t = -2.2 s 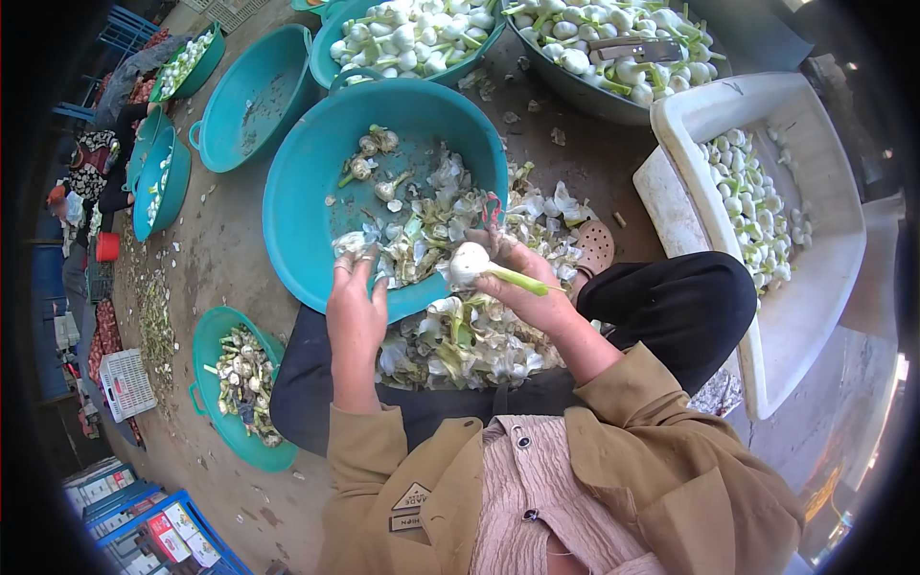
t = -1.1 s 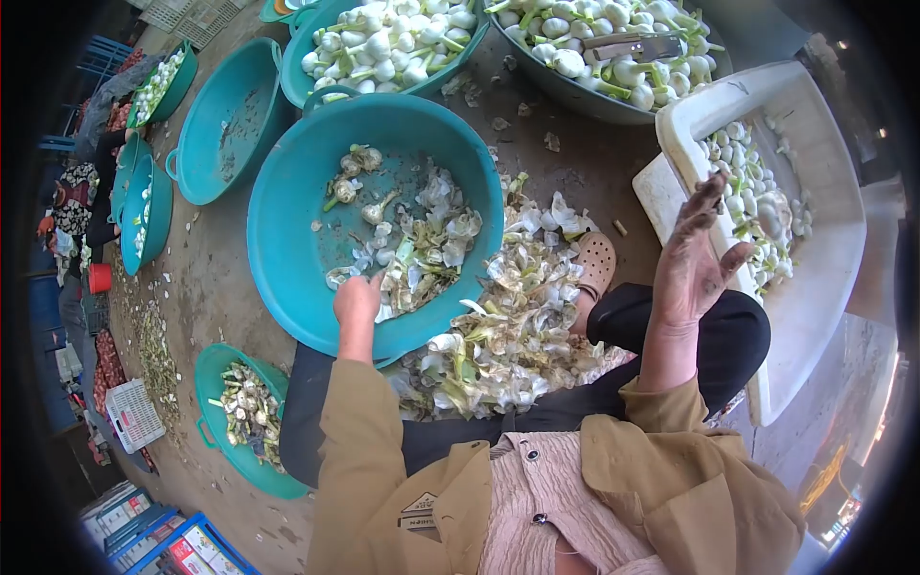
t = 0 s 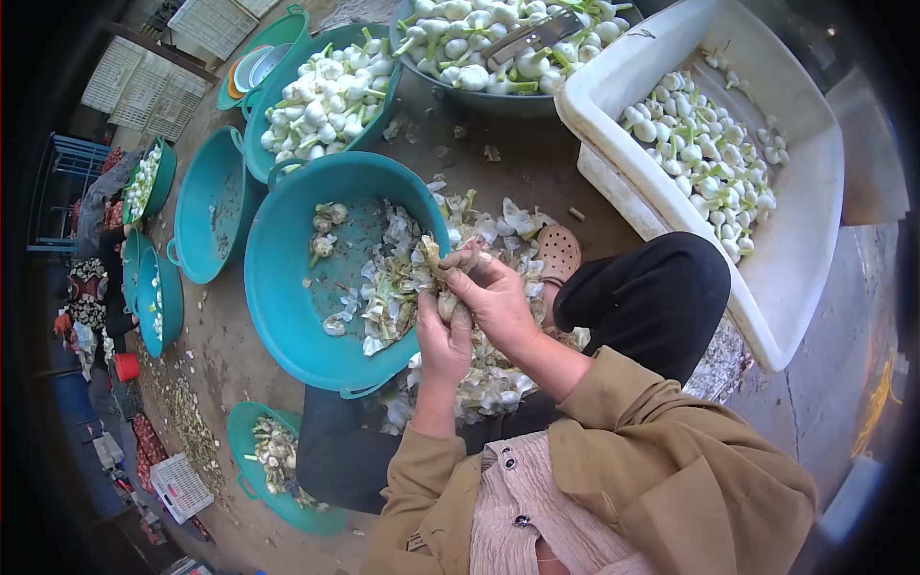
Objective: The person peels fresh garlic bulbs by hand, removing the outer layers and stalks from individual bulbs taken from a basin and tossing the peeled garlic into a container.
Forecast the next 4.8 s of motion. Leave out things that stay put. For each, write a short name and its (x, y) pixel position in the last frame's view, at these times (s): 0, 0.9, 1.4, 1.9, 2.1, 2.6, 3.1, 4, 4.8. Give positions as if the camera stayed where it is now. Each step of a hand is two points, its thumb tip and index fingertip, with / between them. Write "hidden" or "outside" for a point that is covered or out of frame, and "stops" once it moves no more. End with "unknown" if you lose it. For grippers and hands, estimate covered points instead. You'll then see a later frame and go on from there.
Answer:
garlic bulb with green stalk: (448, 299) (429, 323) (379, 338) (435, 270) (407, 317) (415, 337) (408, 326) (420, 319) (444, 278)
small red-handled knife: (476, 260) (431, 298) (407, 318) (474, 225) (430, 254) (419, 271) (422, 263) hidden hidden
left hand: (466, 302)/(448, 280) (408, 329)/(369, 307) (366, 325)/(377, 322) (375, 349)/(365, 334) (401, 336)/(388, 313) (407, 334)/(400, 332) (402, 343)/(394, 333) (407, 335)/(396, 324) (411, 355)/(400, 352)
right hand: (449, 274)/(444, 266) (441, 291)/(432, 305) (426, 356)/(402, 337) (462, 255)/(457, 244) (429, 294)/(423, 280) (424, 304)/(420, 294) (422, 301)/(424, 291) (427, 281)/(437, 288) (457, 239)/(450, 252)

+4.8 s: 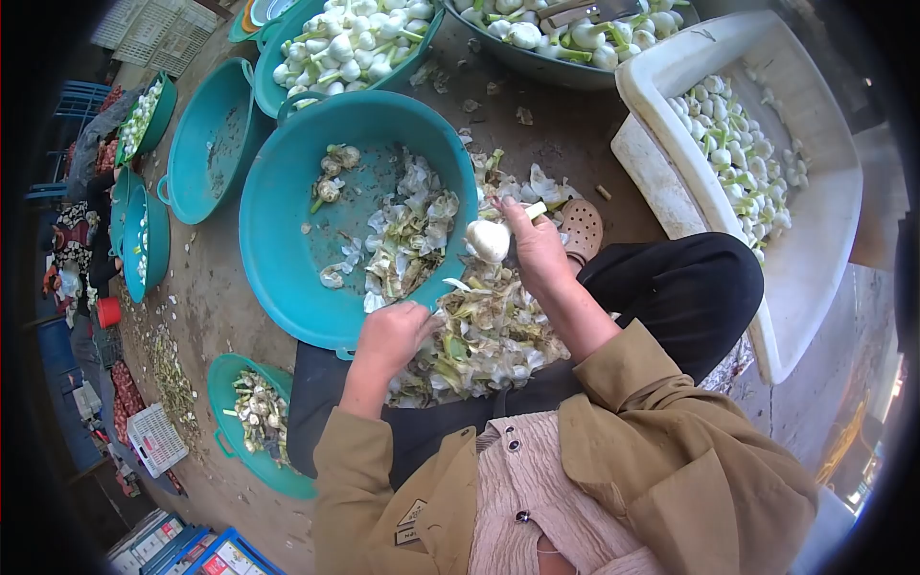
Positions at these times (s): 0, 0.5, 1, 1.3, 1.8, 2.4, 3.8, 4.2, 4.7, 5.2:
garlic bulb with green stalk: (489, 240) (712, 103) hidden hidden hidden hidden hidden hidden hidden hidden
garlic bulb with green stalk: (328, 190) (328, 190) (361, 191) (481, 227) (517, 292) (484, 316) (499, 294) (500, 259) (494, 289) (502, 242)
small red-handled knife: hidden (601, 128) hidden hidden hidden (509, 254) (510, 247) (516, 234) (521, 219) (527, 206)
left hand: (430, 321)/(418, 316) (345, 222)/(332, 214) (366, 194)/(354, 192) (480, 242)/(466, 208) (522, 306)/(503, 273) (441, 305)/(433, 302) (480, 307)/(470, 303) (440, 349)/(425, 351) (480, 332)/(473, 326) (439, 268)/(430, 261)
right hand: (505, 198)/(491, 212) (635, 155)/(602, 134) (483, 193)/(477, 191) (506, 192)/(497, 184) (543, 224)/(531, 218) (511, 337)/(489, 288) (495, 298)/(500, 276) (518, 233)/(521, 241) (499, 265)/(512, 257) (518, 215)/(518, 226)

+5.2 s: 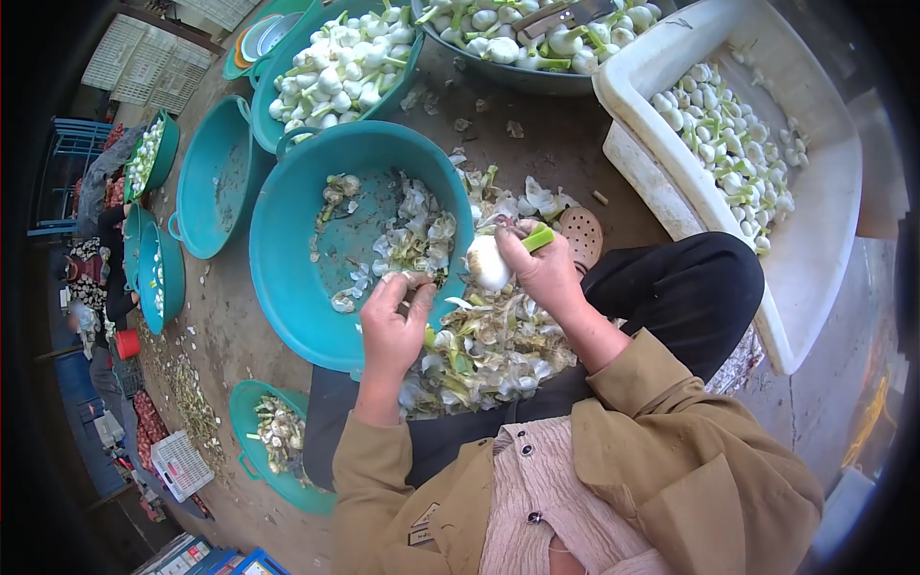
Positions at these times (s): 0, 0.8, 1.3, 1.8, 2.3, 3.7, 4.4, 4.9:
garlic bulb with green stalk: (489, 262) (640, 77) hidden hidden hidden hidden hidden hidden
garlic bulb with green stalk: (333, 193) (333, 193) (356, 237) (475, 279) (471, 306) (472, 286) (528, 264) hidden
small red-handled knife: (509, 224) (507, 151) hidden hidden hidden hidden hidden hidden
left hand: (431, 291)/(422, 285) (339, 224)/(332, 218) (368, 230)/(355, 231) (492, 297)/(471, 259) (488, 329)/(452, 283) (455, 328)/(444, 310) (389, 340)/(384, 337) (350, 212)/(331, 209)
right hand: (500, 235)/(503, 245) (545, 177)/(520, 164) (459, 232)/(451, 230) (491, 238)/(479, 227) (512, 246)/(488, 249) (487, 268)/(482, 252) (544, 229)/(517, 221) (476, 234)/(456, 236)

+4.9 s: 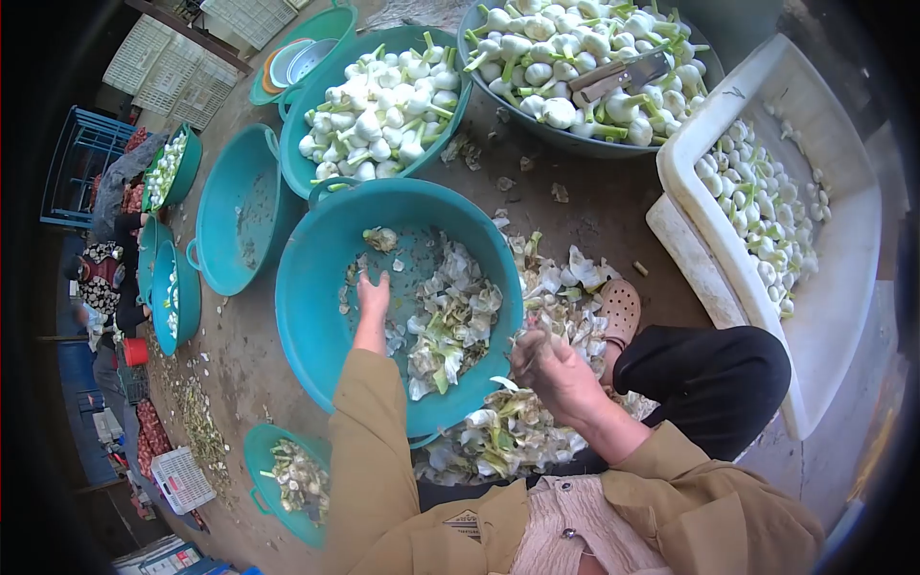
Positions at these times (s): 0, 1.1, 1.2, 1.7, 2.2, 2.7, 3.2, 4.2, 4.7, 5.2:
garlic bulb with green stalk: (382, 239) (536, 391) (532, 392) (515, 419) (465, 422) (478, 349) (468, 403) (484, 375) (481, 439) (479, 444)
small red-handled knife: hidden (574, 385) (570, 401) (548, 487) (471, 497) (486, 386) (475, 427) (520, 430) (548, 431) (550, 447)
left hand: (387, 272)/(366, 266) (506, 421)/(510, 385) (495, 447)/(502, 411) (486, 513)/(480, 508) (441, 477)/(448, 464) (374, 501)/(377, 489) (460, 483)/(448, 482) (455, 461)/(419, 437) (499, 499)/(476, 463) (501, 511)/(475, 468)
right hand: (546, 343)/(522, 339) (563, 402)/(552, 390) (588, 376)/(573, 364) (525, 526)/(529, 500) (488, 513)/(471, 513) (494, 409)/(485, 383) (470, 465)/(465, 445) (509, 404)/(503, 402) (538, 457)/(507, 431) (528, 474)/(501, 453)

